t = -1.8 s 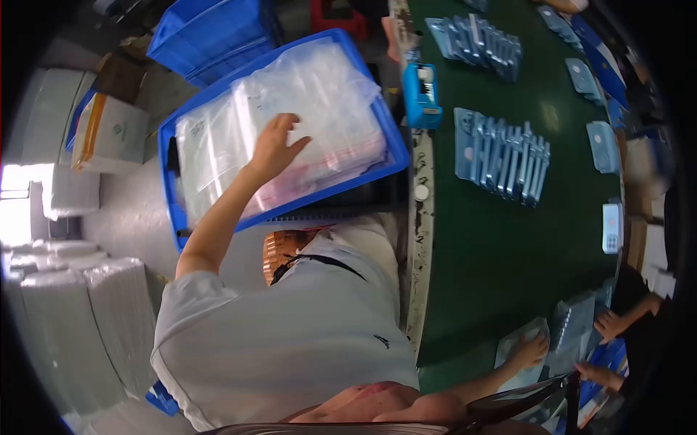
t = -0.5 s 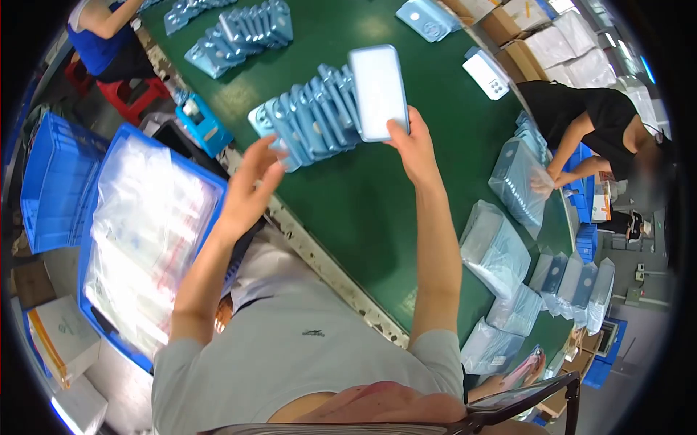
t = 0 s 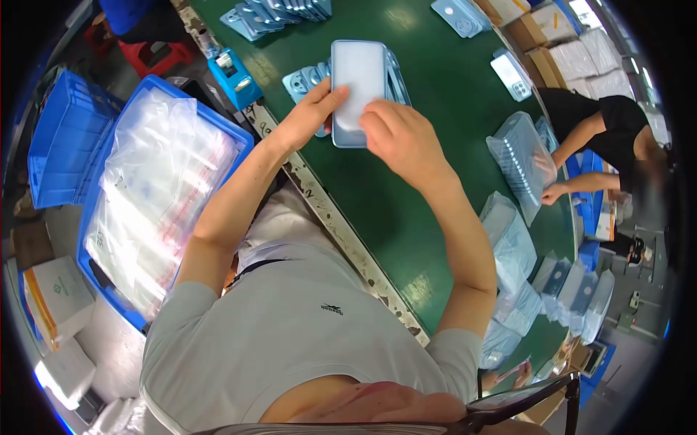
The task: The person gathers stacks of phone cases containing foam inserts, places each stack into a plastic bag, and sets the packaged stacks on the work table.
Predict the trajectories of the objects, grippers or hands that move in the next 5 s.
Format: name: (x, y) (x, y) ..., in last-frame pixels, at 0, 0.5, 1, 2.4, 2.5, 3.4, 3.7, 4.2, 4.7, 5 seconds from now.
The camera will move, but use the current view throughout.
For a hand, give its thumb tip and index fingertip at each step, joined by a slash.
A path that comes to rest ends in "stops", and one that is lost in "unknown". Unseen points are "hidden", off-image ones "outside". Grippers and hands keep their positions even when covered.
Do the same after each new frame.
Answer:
blue phone case with white foam insert: (358, 92) (312, 104) (247, 132) (372, 64) (424, 60) hidden hidden hidden hidden hidden
stack of blue phone cases: (310, 85) (310, 85) (310, 85) (310, 85) (310, 85) (416, 96) (396, 96) (393, 102) (382, 95) (372, 104)
left hand: (347, 88)/(355, 91) (301, 94)/(312, 100) (180, 79)/(220, 47) (318, 84)/(320, 74) (304, 104)/(304, 97) (402, 111)/(383, 90) (376, 127)/(363, 94) (390, 103)/(349, 84) (391, 99)/(362, 100) (260, 148)/(261, 124)
right hand: (370, 133)/(365, 116) (329, 143)/(313, 119) (266, 84)/(243, 55) (400, 78)/(396, 62) (438, 84)/(437, 67) (421, 115)/(443, 108) (397, 124)/(428, 110) (394, 114)/(417, 119) (367, 122)/(407, 89) (371, 114)/(404, 82)

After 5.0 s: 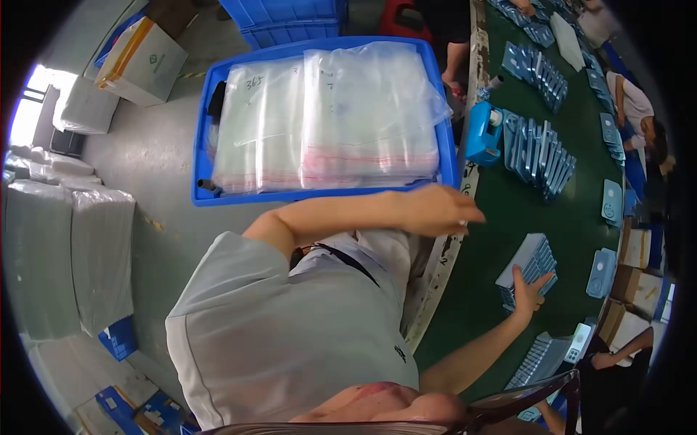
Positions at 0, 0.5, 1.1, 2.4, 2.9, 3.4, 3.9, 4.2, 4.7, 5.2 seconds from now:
stack of blue phone cases: (528, 272) (521, 290) (515, 305) (500, 322) (532, 306) (575, 264) (569, 251) (573, 256) (544, 253) (543, 274)
clear plastic bag: (261, 125) (265, 122) (622, 269) (555, 328) (567, 338) (574, 267) (557, 259) (559, 256) (519, 259) (522, 268)
left hand: (463, 232)/(481, 219) (288, 133)/(286, 129) (623, 216)/(616, 227) (551, 321)/(552, 316) (557, 311)/(567, 307) (545, 245)/(545, 245) (542, 227)/(538, 229) (524, 231)/(518, 231) (534, 242)/(546, 227) (519, 257)/(540, 254)
right hand: (516, 270)/(551, 271) (511, 301)/(545, 290) (511, 323)/(545, 317) (491, 340)/(523, 348) (519, 316)/(544, 334) (576, 268)/(583, 283) (549, 263)/(585, 253) (561, 260)/(594, 275) (532, 256)/(563, 276) (523, 279)/(539, 317)

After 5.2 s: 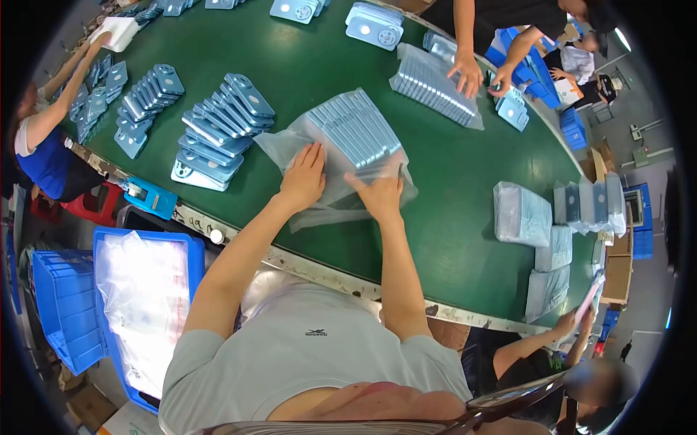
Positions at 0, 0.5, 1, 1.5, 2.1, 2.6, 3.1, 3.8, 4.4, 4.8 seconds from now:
stack of blue phone cases: (352, 130) (394, 140) stops
stack of blue phone cases: (222, 130) (222, 130) (226, 117) (228, 102) (230, 132) (217, 120) (230, 149) (253, 161) (261, 164) (284, 175)
clear plastic bag: (341, 160) (373, 163) stops
left hand: (323, 176)/(323, 148) (271, 176)/(272, 156) (200, 134)/(204, 134) (213, 120)/(182, 112) (216, 135)/(194, 142) (214, 144)/(178, 130) (218, 152)/(207, 147) (232, 193)/(227, 171) (238, 188)/(231, 174) (223, 160)/(216, 147)
right hand: (347, 178)/(397, 152) (301, 127)/(308, 101) (228, 101)/(260, 76) (232, 121)/(258, 85) (233, 136)/(260, 109) (229, 147)/(255, 105) (231, 143)/(261, 123) (228, 189)/(252, 125) (231, 183)/(252, 123) (285, 173)/(320, 100)

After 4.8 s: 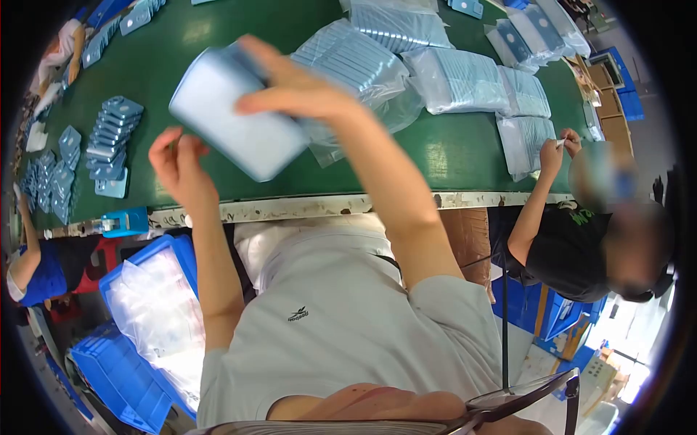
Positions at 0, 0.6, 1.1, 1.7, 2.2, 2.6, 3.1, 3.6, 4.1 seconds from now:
stack of blue phone cases: (343, 58) (343, 58) (343, 58) (343, 58) (287, 64) (228, 58) stops
stack of blue phone cases: (239, 111) (347, 138) (258, 92) (191, 103) (197, 114) (163, 94) stops
clear plastic bag: (357, 87) (329, 80) (306, 96) (280, 102) (280, 108) (276, 104) (261, 93) (252, 104) (255, 104)
left hand: (186, 137)/(175, 130) (311, 115)/(308, 112) (290, 129)/(288, 124) (238, 154)/(235, 147) (237, 62)/(229, 62) (256, 130)/(257, 94) (225, 138)/(236, 118) (227, 126)/(238, 99) (250, 119)/(264, 101)
right hand: (241, 113)/(248, 46) (381, 157)/(363, 99) (276, 123)/(282, 73) (244, 146)/(244, 95) (270, 131)/(264, 94) (279, 131)/(280, 110) (292, 99)/(305, 83) (281, 142)/(280, 133) (290, 153)/(292, 144)

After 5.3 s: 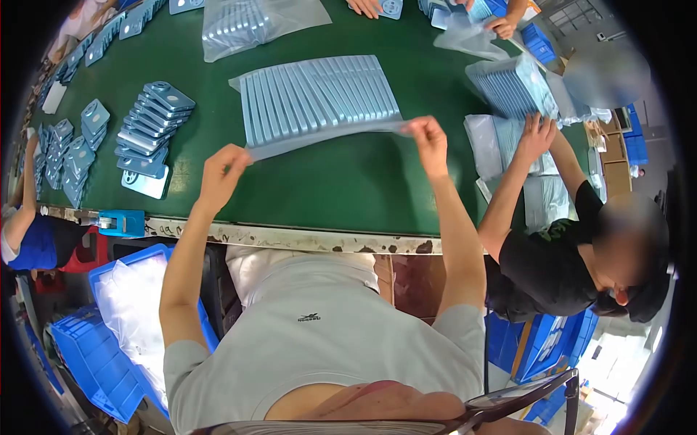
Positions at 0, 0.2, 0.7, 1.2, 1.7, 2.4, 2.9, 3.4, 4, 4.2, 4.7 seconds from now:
stack of blue phone cases: (356, 91) (348, 91) (345, 93) (381, 102) stops
stack of blue phone cases: (279, 104) (276, 103) (270, 108) (313, 100) stops
stack of blue phone cases: (150, 134) (150, 134) (150, 134) (150, 134) (161, 111) (143, 114) (171, 135) (170, 133) (199, 145) stops
clear plastic bag: (319, 107) (318, 103) (319, 98) (350, 100) stops
clear plastic bag: hidden hidden hidden hidden hidden hidden hidden hidden (167, 400) (167, 400) (167, 376)
left hand: (251, 162)/(249, 163) (234, 120)/(237, 126) (250, 137)/(243, 121) (142, 184)/(135, 188) (146, 124)/(143, 133) (156, 135)/(131, 131) (161, 137)/(153, 153) (162, 169)/(161, 159) (163, 344)/(156, 346) (158, 340)/(152, 343) (176, 375)/(176, 375)
right hand: (404, 127)/(404, 132) (402, 90)/(398, 99) (353, 73)/(359, 59) (161, 123)/(172, 80) (154, 114)/(167, 63) (155, 127)/(163, 92) (169, 139)/(189, 95) (167, 162)/(169, 107) (206, 163)/(185, 122) (204, 170)/(185, 123) (210, 178)/(189, 118)

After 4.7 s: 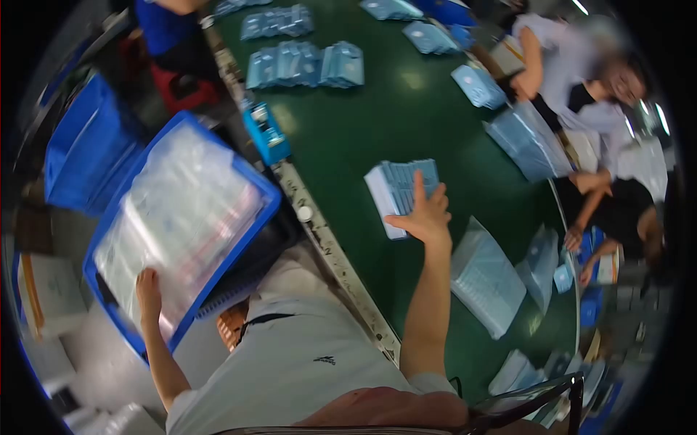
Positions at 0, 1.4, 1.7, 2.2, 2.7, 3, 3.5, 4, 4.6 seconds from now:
stack of blue phone cases: (403, 196) (468, 263) (462, 263) (435, 245) (424, 243) (420, 221) (430, 170) (445, 174) (448, 189)
clear plastic bag: (147, 266) (411, 213) (405, 200) (404, 190) (403, 187) (438, 200) (419, 185) (423, 188) (422, 190)
left hand: (155, 275)/(155, 274) (412, 235)/(423, 204) (409, 223)/(415, 195) (394, 205)/(401, 184) (399, 190)/(397, 188) (442, 189)/(445, 193) (372, 186)/(381, 173) (416, 185)/(418, 164) (386, 123)/(390, 115)
right hand: (389, 223)/(422, 172) (476, 286)/(482, 251) (472, 288)/(490, 248) (419, 273)/(452, 236) (410, 271)/(443, 232) (400, 249)/(432, 211) (405, 181)/(444, 162) (422, 189)/(464, 180) (392, 125)/(408, 103)

